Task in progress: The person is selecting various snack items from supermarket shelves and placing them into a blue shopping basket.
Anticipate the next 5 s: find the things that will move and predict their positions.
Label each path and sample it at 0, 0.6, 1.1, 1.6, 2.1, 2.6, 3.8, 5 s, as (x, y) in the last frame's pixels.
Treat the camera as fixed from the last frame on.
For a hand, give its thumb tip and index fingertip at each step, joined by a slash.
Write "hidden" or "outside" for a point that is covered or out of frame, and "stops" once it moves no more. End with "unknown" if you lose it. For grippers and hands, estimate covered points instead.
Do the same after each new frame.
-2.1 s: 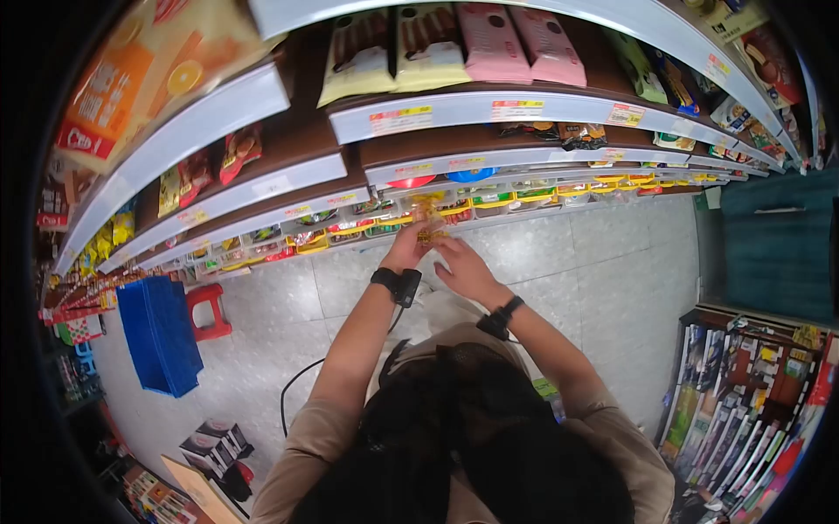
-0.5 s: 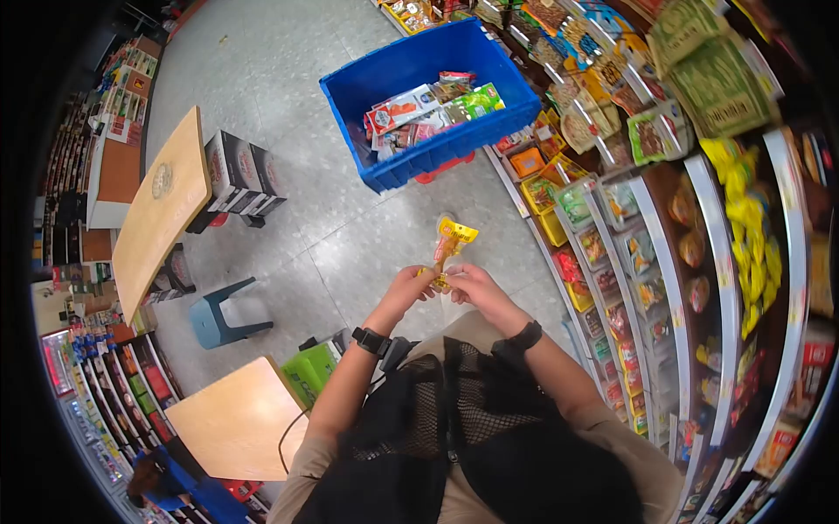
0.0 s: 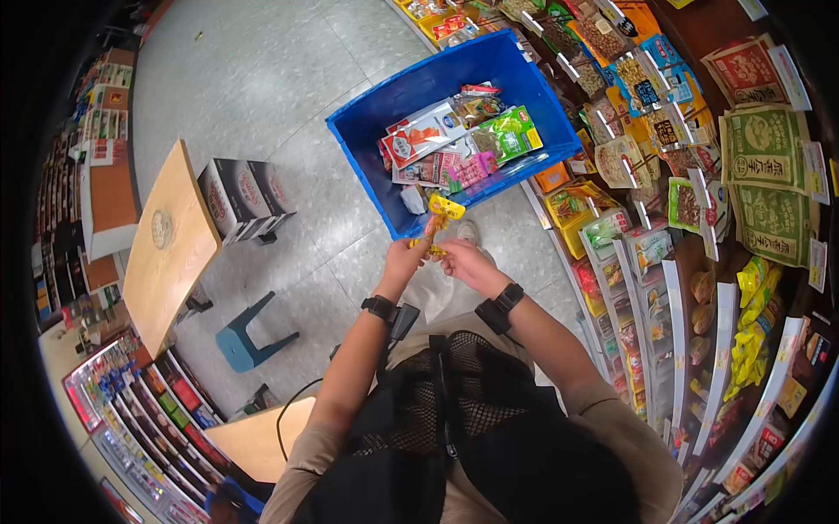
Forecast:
yellow and clear snack packet: (437, 225) (427, 181) stops
left hand: (427, 240)/(427, 251) (273, 236)/(278, 240) (244, 238)/(248, 242) (233, 83)/(238, 87) (224, 86)/(227, 91) outside outside outside
right hand: (442, 245)/(437, 246) (407, 231)/(408, 241) (404, 224)/(423, 237) (406, 40)/(415, 38) outside outside outside outside

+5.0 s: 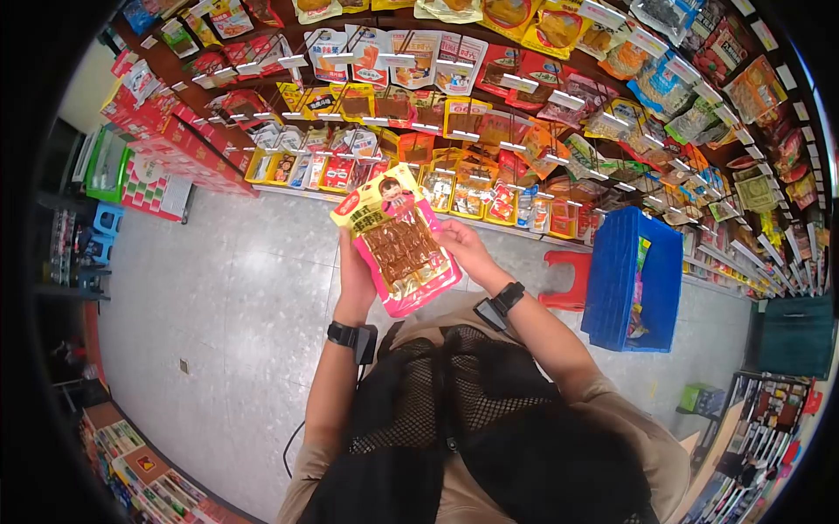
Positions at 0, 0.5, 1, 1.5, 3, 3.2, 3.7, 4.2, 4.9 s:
pink and yellow spicy strip pack: (397, 240) (471, 313) (535, 377) (625, 366) (611, 303) stops
left hand: (347, 227)/(371, 213) (537, 341)/(527, 328) (615, 414)/(605, 404) (660, 392)/(657, 388) (668, 397)/(665, 397) (688, 382)/(685, 382) (698, 366)/(696, 366) (748, 286)/(747, 286) (762, 283)/(759, 284)
right hand: (437, 236)/(433, 234) (560, 323)/(544, 320) (623, 391)/(608, 393) (676, 376)/(668, 374) (707, 315)/(706, 316) (721, 322)/(721, 323) (739, 301)/(737, 300) (754, 278)/(755, 273) (766, 286)/(764, 289)

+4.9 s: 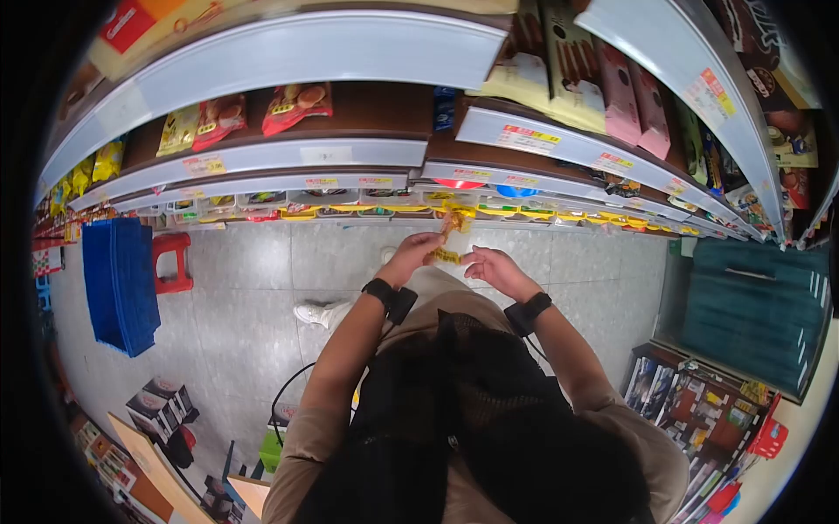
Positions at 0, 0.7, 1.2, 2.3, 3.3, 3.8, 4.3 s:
yellow and clear snack packet: (452, 233) (307, 278) (226, 308) (170, 311) (157, 279) (157, 279) hidden
left hand: (441, 239)/(446, 241) (232, 353)/(243, 347) (174, 412)/(179, 403) (107, 347)/(111, 345) (187, 450)/(189, 448) (114, 400)/(116, 399) (106, 394)/(107, 393)
right hand: (478, 249)/(465, 260) (235, 325)/(237, 327) (161, 390)/(165, 389) (115, 331)/(113, 322) (112, 348)/(113, 341) (79, 325)/(82, 327) (99, 317)/(103, 318)

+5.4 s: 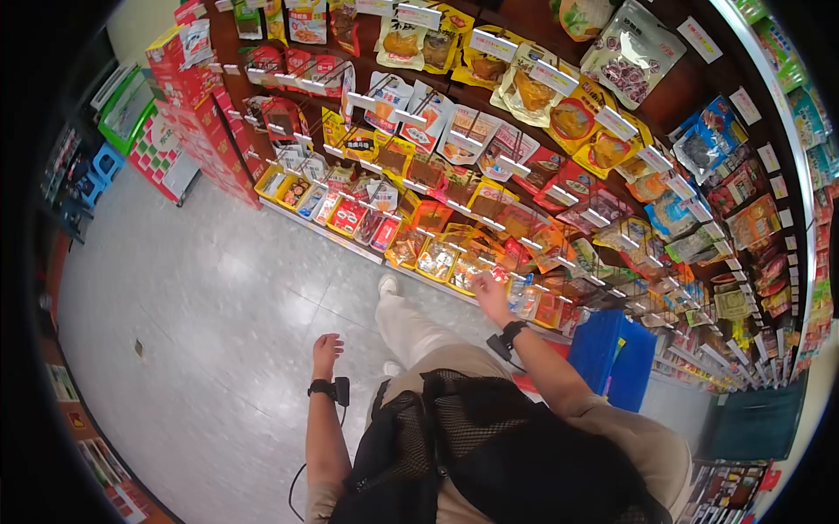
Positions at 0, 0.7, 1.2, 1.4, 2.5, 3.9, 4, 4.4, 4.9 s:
cream chicken snack pouch: (530, 86) (530, 86) (530, 86) (530, 86) (536, 129) (595, 427) (596, 440) (596, 464) (626, 442)
left hand: (334, 336)/(338, 337) (367, 182)/(371, 186) (417, 127)/(418, 135) (464, 81)/(470, 86) (536, 140)/(528, 132) (618, 447)/(612, 438) (618, 461)/(612, 451) (608, 482)/(602, 475) (640, 456)/(636, 454)
right hand: (476, 284)/(474, 281) (481, 139)/(487, 137) (510, 197)/(518, 201) (543, 165)/(558, 169) (581, 168)/(576, 163) (640, 438)/(636, 436) (640, 452)/(637, 448) (630, 477)/(629, 470) (651, 442)/(649, 439)

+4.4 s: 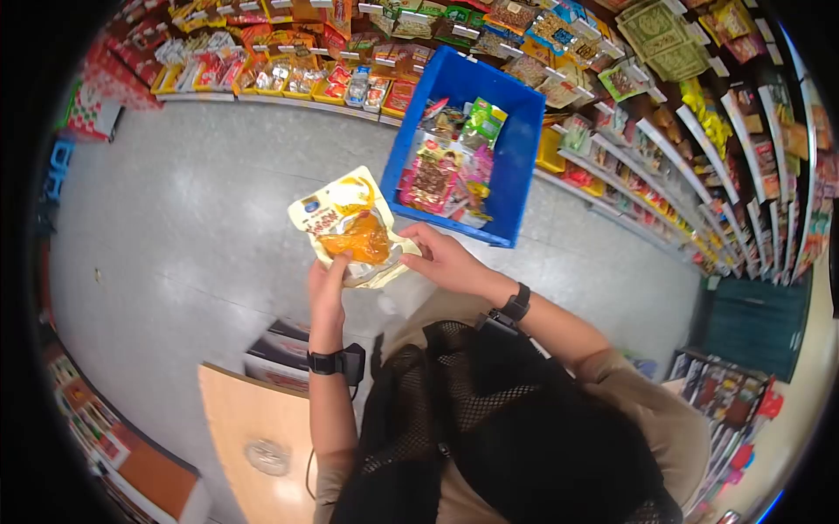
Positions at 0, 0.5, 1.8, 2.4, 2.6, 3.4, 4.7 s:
cream chicken snack pouch: (353, 231) (473, 235) (437, 180) stops
left hand: (345, 256)/(345, 245) (493, 249)/(490, 249) (535, 316)/(534, 314) (584, 330)/(581, 329) (604, 295)/(600, 294) (678, 187)/(676, 182) (669, 266)/(663, 261)
right hand: (407, 261)/(403, 240) (527, 230)/(523, 224) (608, 228)/(606, 231) (668, 218)/(666, 217) (690, 205)/(689, 203) (695, 201)/(694, 196) (676, 255)/(668, 254)

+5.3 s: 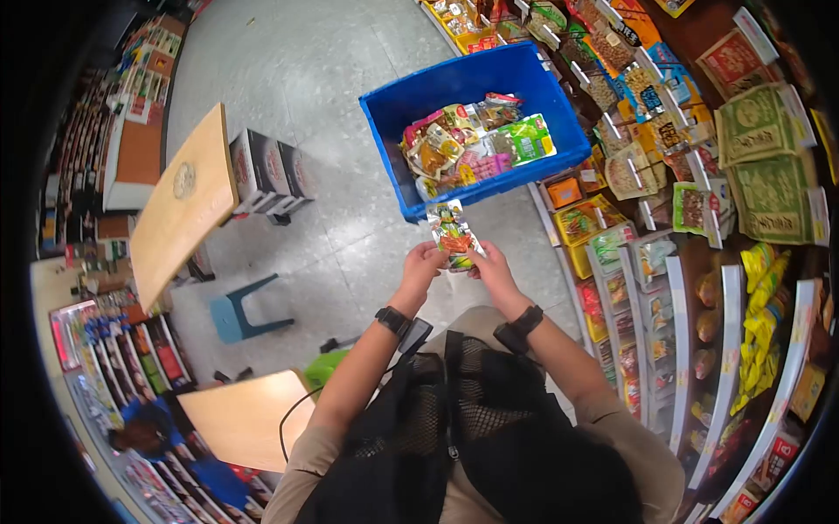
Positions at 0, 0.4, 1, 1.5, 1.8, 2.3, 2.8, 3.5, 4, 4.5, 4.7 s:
small white and green snack packet: (454, 236) (421, 177) (402, 137) hidden hidden hidden hidden hidden hidden hidden hidden
left hand: (447, 252)/(442, 246) (412, 180)/(412, 185) (267, 229)/(266, 225) (263, 148)/(264, 150) (270, 70)/(273, 73) (273, 70)/(273, 73) outside unknown
right hand: (470, 252)/(469, 247) (432, 181)/(436, 183) (408, 157)/(409, 162) (394, 77)/(393, 81) (377, 53)/(379, 57) (373, 10)/(374, 12) outside unknown

